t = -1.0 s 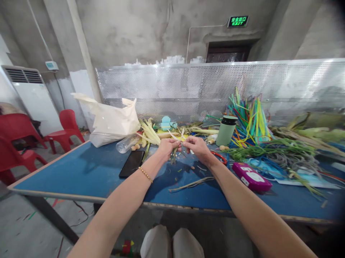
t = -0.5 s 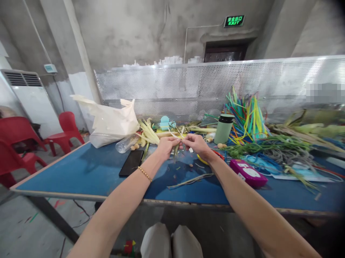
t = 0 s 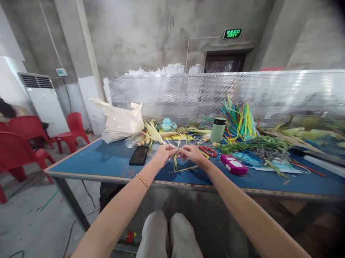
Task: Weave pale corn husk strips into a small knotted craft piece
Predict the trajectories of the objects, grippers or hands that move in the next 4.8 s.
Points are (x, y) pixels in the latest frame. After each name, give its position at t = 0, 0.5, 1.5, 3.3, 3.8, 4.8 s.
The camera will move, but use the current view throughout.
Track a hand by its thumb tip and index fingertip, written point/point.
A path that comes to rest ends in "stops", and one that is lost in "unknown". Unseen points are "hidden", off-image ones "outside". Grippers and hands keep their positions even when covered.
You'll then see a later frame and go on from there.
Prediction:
pale woven corn husk strips: (177, 151) (178, 157) (178, 160) (176, 157) stops
left hand: (181, 151)/(178, 150) (182, 159)/(179, 158) (184, 159)/(180, 160) (176, 155)/(174, 156) (174, 154)/(173, 155) (180, 156)/(176, 158)
right hand: (178, 149)/(180, 154) (176, 154)/(180, 157) (179, 153)/(182, 157) (174, 156)/(177, 159) stops

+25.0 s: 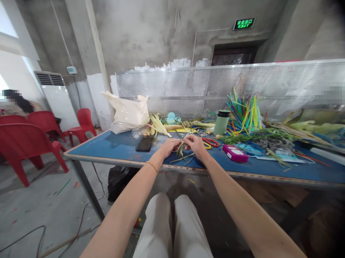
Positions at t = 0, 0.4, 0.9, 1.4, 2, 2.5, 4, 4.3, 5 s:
right hand: (182, 139)/(185, 142) (182, 138)/(185, 142) (182, 139)/(185, 143) (189, 136)/(187, 137) (178, 147)/(177, 149) (180, 139)/(185, 142) (181, 139)/(186, 143) (181, 140)/(184, 143) (180, 140)/(182, 143)

